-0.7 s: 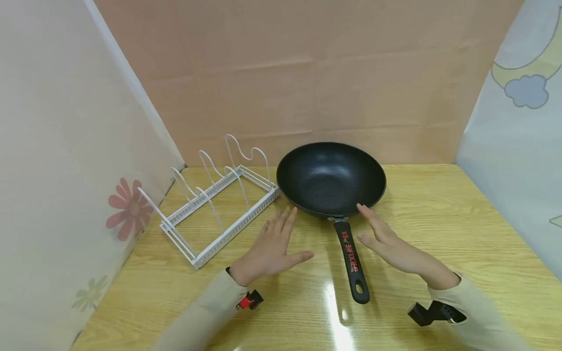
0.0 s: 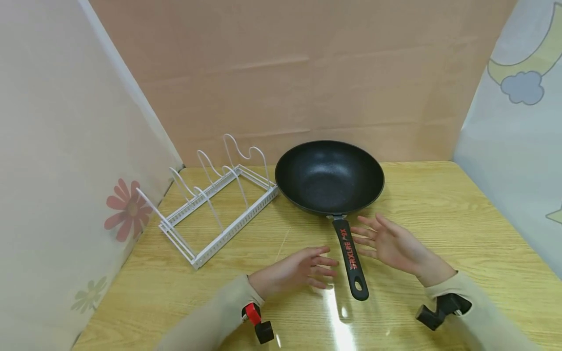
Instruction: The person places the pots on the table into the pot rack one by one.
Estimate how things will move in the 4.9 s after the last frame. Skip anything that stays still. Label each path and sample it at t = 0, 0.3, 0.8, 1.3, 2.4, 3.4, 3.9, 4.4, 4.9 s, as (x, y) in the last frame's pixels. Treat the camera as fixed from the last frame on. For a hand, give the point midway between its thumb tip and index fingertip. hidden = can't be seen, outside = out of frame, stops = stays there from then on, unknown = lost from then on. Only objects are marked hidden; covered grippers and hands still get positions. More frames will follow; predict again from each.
black wok with red-lettered handle: (330, 182) (330, 182) (330, 182) (330, 183) (336, 168) (336, 127) (336, 110) (321, 93) (295, 91)
left hand: (332, 252) (349, 255) (373, 266) (371, 268) (371, 271) (361, 264) (354, 261) (346, 259) (337, 256)
right hand: (373, 218) (356, 224) (342, 223) (341, 225) (343, 224) (334, 211) (329, 206) (317, 201) (305, 200)

